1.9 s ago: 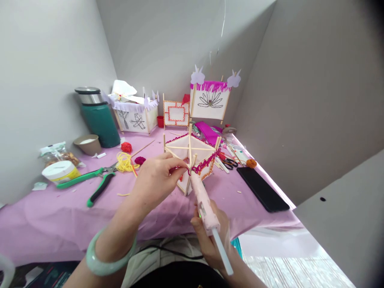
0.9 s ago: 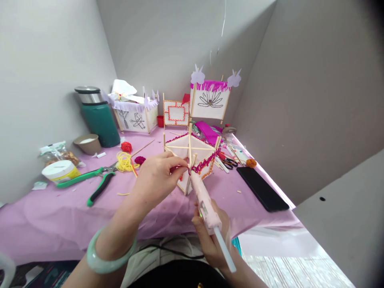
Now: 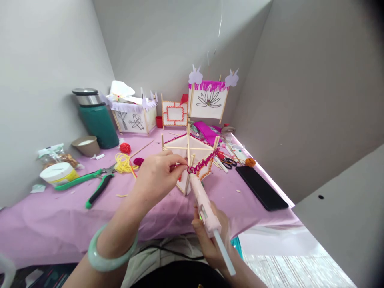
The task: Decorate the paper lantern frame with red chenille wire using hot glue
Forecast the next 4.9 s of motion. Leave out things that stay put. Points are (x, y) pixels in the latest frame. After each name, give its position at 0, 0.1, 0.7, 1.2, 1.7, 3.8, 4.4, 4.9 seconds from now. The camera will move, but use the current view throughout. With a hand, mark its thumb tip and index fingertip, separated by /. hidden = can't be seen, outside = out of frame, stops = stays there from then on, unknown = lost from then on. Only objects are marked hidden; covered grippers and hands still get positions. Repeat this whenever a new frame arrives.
pink hot glue gun: (204, 206) (204, 206) (203, 209) (200, 208) (202, 206) (238, 209) (226, 200) (236, 196)
dark red yarn: (187, 166) (187, 166) (188, 166) (188, 166) (188, 166) (168, 174) (172, 181) (176, 183)
left hand: (183, 165)/(188, 166) (184, 165)/(188, 166) (185, 164)/(189, 166) (185, 164)/(188, 165) (185, 164)/(189, 165) (161, 135)/(163, 132) (162, 138)/(165, 134) (164, 145)/(164, 139)
right hand: (194, 218)/(195, 216) (195, 217)/(196, 215) (193, 221)/(196, 219) (190, 219)/(194, 219) (192, 216)/(195, 216) (228, 212)/(218, 205) (215, 205)/(205, 193) (227, 197)/(218, 186)

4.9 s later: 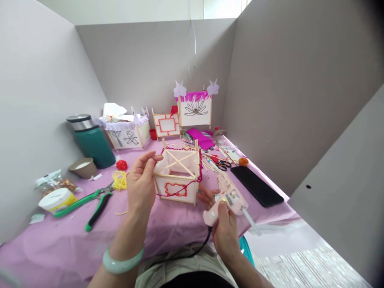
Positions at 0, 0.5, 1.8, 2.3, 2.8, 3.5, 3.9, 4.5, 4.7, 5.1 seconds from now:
pink hot glue gun: (229, 198) (235, 195) (227, 216) (214, 214) (215, 211) (211, 208) (212, 208) (214, 208) (213, 208) (209, 210)
dark red yarn: (169, 194) (173, 195) (182, 191) (198, 167) (202, 165) (201, 166) stops
left hand: (154, 159)/(154, 154) (157, 163)/(155, 155) (179, 196)/(179, 195) (193, 167)/(198, 164) (201, 165)/(206, 161) (198, 166)/(204, 166) (200, 169)/(204, 164) (197, 167)/(202, 166) (197, 167)/(202, 167) (195, 168)/(199, 168)
right hand: (220, 200)/(211, 191) (224, 197)/(215, 186) (211, 222)/(208, 213) (199, 222)/(202, 218) (199, 217)/(202, 213) (197, 214)/(200, 211) (198, 213)/(201, 213) (199, 213)/(204, 215) (198, 212)/(203, 214) (197, 214)/(198, 209)

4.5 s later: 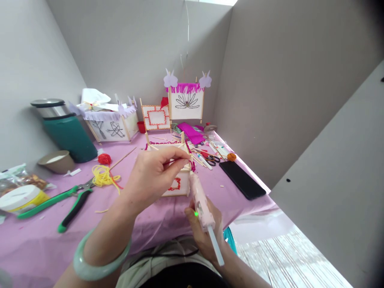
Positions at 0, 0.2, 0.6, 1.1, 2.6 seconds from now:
pink hot glue gun: (201, 202) (201, 202) (196, 205) (203, 205) (210, 198)
dark red yarn: (190, 160) (189, 160) (187, 162) (181, 161) (188, 182)
left hand: (185, 161)/(190, 160) (185, 161)/(190, 161) (182, 163)/(187, 162) (174, 162)/(178, 163) (185, 187)/(191, 188)
right hand: (185, 208)/(191, 209) (185, 207)/(190, 209) (183, 209)/(185, 204) (188, 209)/(191, 212) (197, 206)/(194, 207)

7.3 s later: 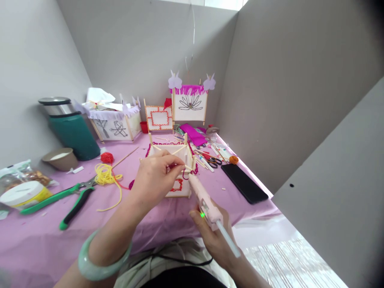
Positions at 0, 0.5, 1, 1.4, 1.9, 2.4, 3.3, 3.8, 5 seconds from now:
pink hot glue gun: (206, 203) (201, 209) (205, 203) (205, 206) (204, 202) (204, 202) (201, 202) (199, 201) (202, 204)
dark red yarn: (184, 170) (188, 166) (190, 165) (190, 164) (190, 164) (192, 163) (181, 176) stops
left hand: (181, 165)/(186, 166) (186, 162)/(190, 164) (188, 161)/(191, 165) (189, 160)/(192, 163) (189, 160)/(192, 163) (191, 159)/(193, 161) (180, 177)/(183, 174) (178, 177)/(180, 175) (182, 179)/(185, 176)
right hand: (192, 211)/(196, 216) (186, 219)/(194, 221) (191, 213)/(196, 215) (190, 213)/(196, 216) (189, 212)/(194, 213) (190, 212)/(196, 214) (187, 210)/(192, 211) (185, 210)/(190, 210) (187, 212)/(192, 217)

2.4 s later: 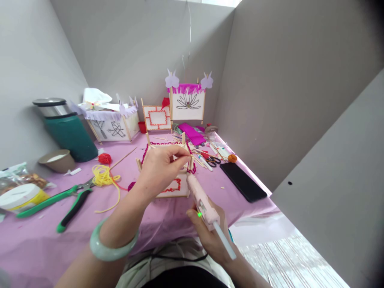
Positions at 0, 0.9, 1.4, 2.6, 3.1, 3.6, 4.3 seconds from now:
dark red yarn: (190, 162) (179, 176) (178, 174) (180, 177) stops
left hand: (188, 158)/(191, 161) (178, 177)/(181, 174) (176, 176)/(178, 174) (180, 179)/(183, 176) (181, 178)/(183, 176) (182, 178)/(183, 176) (180, 182)/(179, 180)
right hand: (189, 211)/(194, 214) (185, 210)/(190, 211) (183, 210)/(188, 210) (185, 212)/(190, 216) (186, 209)/(188, 212) (184, 211)/(186, 207) (185, 209)/(189, 211)

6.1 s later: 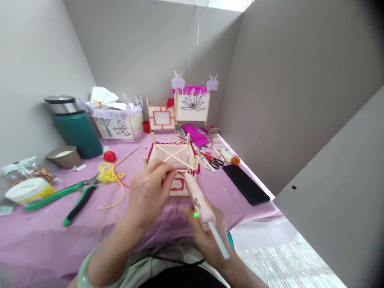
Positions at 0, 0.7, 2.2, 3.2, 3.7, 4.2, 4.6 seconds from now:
dark red yarn: (179, 171) (183, 166) (185, 167) (183, 174) (181, 176) (180, 180) (174, 185)
left hand: (174, 170)/(177, 172) (180, 163)/(183, 165) (181, 165)/(185, 167) (181, 177)/(183, 176) (179, 179)/(179, 178) (179, 183)/(179, 180) (170, 189)/(173, 187)
right hand: (185, 209)/(187, 200) (186, 211)/(190, 210) (185, 212)/(191, 212) (189, 210)/(192, 212) (189, 209)/(189, 214) (190, 206)/(189, 209) (190, 205)/(190, 210)

